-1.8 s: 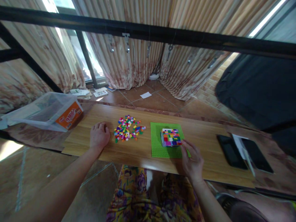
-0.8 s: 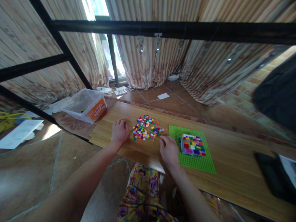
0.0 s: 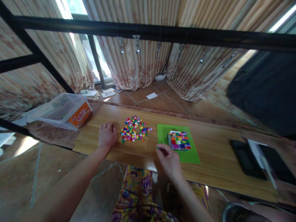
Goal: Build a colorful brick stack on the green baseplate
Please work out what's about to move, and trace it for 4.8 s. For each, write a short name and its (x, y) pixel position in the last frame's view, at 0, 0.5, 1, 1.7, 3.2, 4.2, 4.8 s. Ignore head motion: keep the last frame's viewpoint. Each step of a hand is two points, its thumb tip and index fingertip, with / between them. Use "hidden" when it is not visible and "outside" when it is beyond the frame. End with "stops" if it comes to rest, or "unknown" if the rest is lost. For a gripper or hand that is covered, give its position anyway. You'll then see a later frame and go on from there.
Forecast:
right hand: (158, 150)/(155, 147) (186, 149)/(184, 146) (181, 146)/(178, 146) (181, 148)/(178, 146) (146, 136)/(145, 137) (184, 150)/(181, 149) (182, 148)/(179, 148)

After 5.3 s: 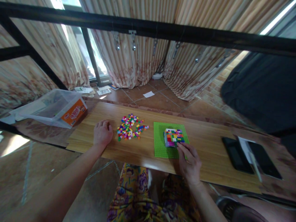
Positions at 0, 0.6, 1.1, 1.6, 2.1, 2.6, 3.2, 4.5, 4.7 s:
right hand: (180, 149)/(176, 144) (150, 145)/(146, 144) (142, 132)/(139, 132) (146, 144)/(143, 144) (176, 144)/(174, 143) (175, 143)/(173, 141) (175, 144)/(173, 142) (141, 146)/(137, 145) (138, 141)/(136, 140)

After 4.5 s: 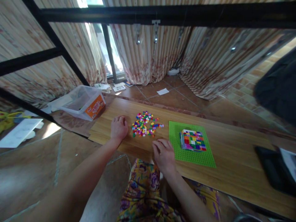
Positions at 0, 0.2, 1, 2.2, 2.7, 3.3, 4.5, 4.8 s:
right hand: (155, 144)/(151, 143) (152, 138)/(150, 137) (156, 147)/(153, 146) (194, 147)/(192, 146) (194, 150)/(190, 147) (198, 151)/(195, 145) (148, 133)/(146, 132) (150, 134)/(148, 134)

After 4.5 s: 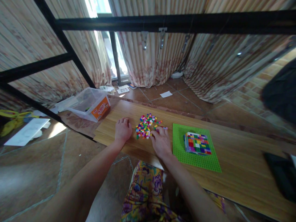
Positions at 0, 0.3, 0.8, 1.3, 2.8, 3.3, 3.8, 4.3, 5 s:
small yellow brick: hidden (154, 135) (191, 153) (194, 147) (192, 147) (194, 148) (194, 146) hidden hidden
right hand: (151, 135)/(150, 134) (154, 137)/(152, 136) (193, 156)/(188, 151) (195, 149)/(192, 145) (193, 150)/(191, 147) (196, 149)/(194, 147) (196, 149)/(195, 144) (195, 147)/(192, 146) (198, 147)/(198, 144)

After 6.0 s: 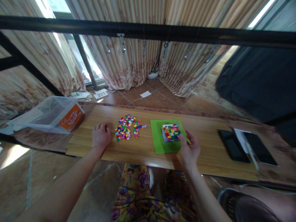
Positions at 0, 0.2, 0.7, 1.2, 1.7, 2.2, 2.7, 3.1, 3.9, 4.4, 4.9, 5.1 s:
small yellow brick: hidden hidden hidden hidden hidden (168, 147) hidden hidden (170, 137) stops
right hand: (183, 136)/(185, 131) (176, 144)/(174, 142) (139, 143)/(135, 143) (130, 133)/(126, 134) (133, 133)/(130, 135) (169, 148)/(166, 145) (169, 140)/(166, 138) (169, 140)/(166, 139) (169, 138)/(171, 136) (171, 141)/(168, 139) (172, 144)/(170, 136) (166, 148)/(163, 141)

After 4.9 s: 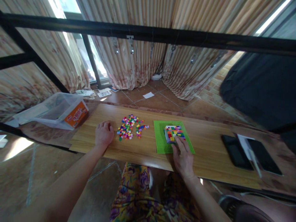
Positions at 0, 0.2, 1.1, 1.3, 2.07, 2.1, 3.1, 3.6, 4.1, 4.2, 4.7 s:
right hand: (175, 145)/(173, 137) (169, 149)/(166, 142) (129, 138)/(127, 137) (134, 137)/(131, 138) (133, 137)/(131, 138) (134, 137)/(131, 138) (170, 139)/(169, 138) (170, 141)/(168, 139) (171, 143)/(169, 138) (173, 143)/(171, 137) (150, 146)/(148, 144)

